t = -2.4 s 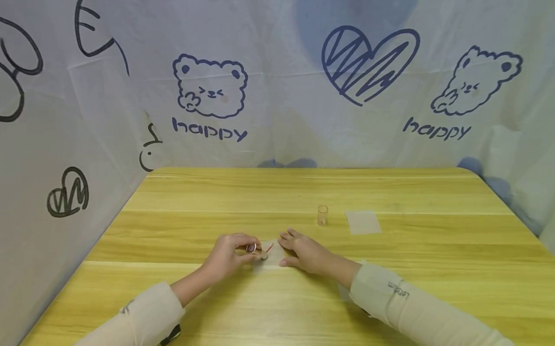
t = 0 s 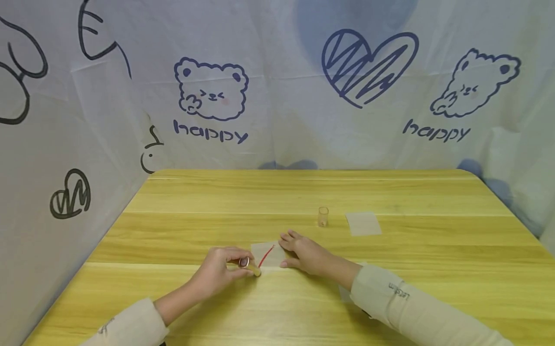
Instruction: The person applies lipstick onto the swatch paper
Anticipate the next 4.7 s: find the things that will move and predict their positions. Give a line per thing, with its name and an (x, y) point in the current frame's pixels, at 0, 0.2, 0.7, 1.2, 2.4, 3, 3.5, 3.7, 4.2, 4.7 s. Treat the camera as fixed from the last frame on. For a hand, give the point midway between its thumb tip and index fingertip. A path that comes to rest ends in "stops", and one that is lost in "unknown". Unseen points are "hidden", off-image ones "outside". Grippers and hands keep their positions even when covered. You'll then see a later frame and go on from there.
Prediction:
red lipstick in a metallic tube: (247, 264) (246, 261) (245, 248) (248, 243) (266, 241) (276, 241) (290, 246) (295, 249) (316, 256) (330, 259)
left hand: (254, 262) (252, 258) (249, 246) (249, 241) (265, 238) (276, 240) (290, 244) (295, 246) (315, 253) (329, 255)

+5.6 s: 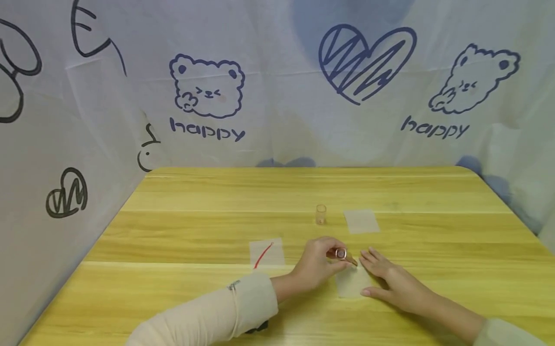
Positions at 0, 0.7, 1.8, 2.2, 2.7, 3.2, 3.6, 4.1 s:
left hand: (344, 254) (347, 256) (351, 257) (352, 257) (350, 259) (349, 262) (347, 265) (343, 267)

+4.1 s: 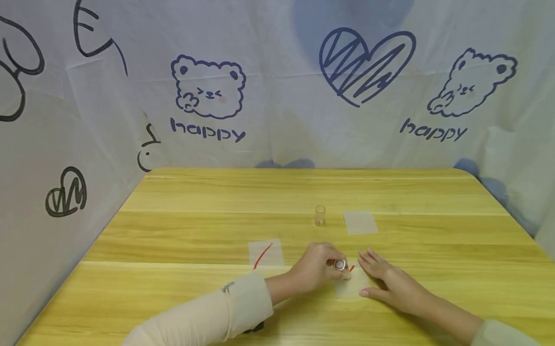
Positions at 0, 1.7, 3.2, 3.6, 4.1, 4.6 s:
red lipstick in a metallic tube: (341, 265) (333, 274) (331, 277) (331, 278) (328, 275) (326, 254)
left hand: (343, 268) (335, 273) (333, 279) (332, 279) (329, 275) (325, 252)

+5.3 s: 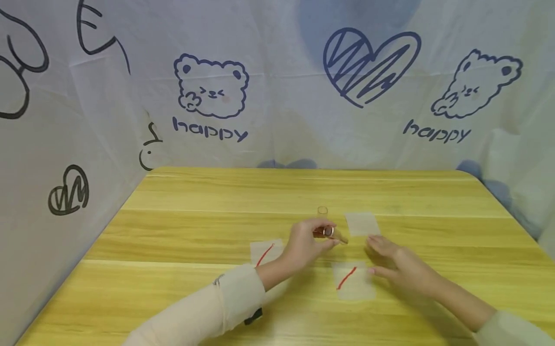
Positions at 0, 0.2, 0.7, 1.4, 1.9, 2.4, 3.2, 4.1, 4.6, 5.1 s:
red lipstick in a metallic tube: (334, 235) (339, 230) (352, 217) (357, 206) (361, 204) (362, 207) stops
left hand: (333, 231) (339, 227) (352, 215) (357, 205) (360, 203) (361, 206) (361, 209) stops
right hand: (360, 250) (364, 240) (371, 220) (367, 217) stops

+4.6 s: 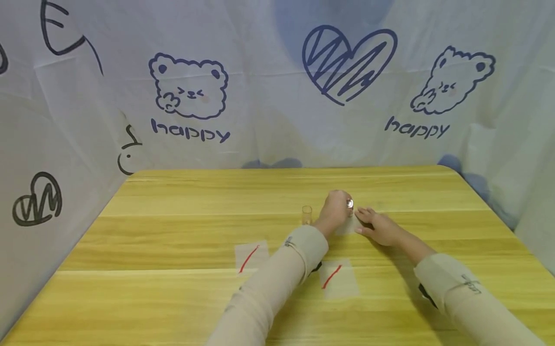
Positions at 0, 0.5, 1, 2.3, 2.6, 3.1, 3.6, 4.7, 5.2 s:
red lipstick in a metallic tube: (349, 204) (349, 205) (349, 206) (343, 211) (341, 212) (339, 215) (339, 216) (335, 221) (333, 220)
left hand: (346, 207) (345, 208) (344, 211) (340, 216) (340, 218) (338, 221) (336, 222) stops

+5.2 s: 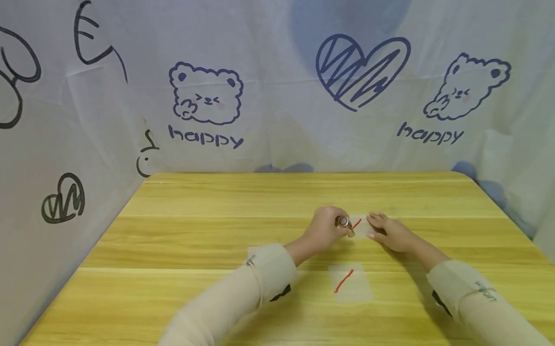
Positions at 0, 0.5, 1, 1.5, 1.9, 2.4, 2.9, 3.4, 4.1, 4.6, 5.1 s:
red lipstick in a metallic tube: (346, 224) (334, 228) (319, 233) (311, 236) (307, 237) (308, 231) (311, 232) (313, 232) (315, 233) stops
left hand: (345, 226) (332, 227) (318, 231) (307, 234) (303, 235) (302, 230) (304, 230) (306, 230) (307, 234) (312, 241) (313, 245)
right hand: (360, 223) (360, 222) (361, 223) (363, 220) (363, 220) (349, 230) (332, 238) (321, 240) (321, 233) (319, 230) (313, 233)

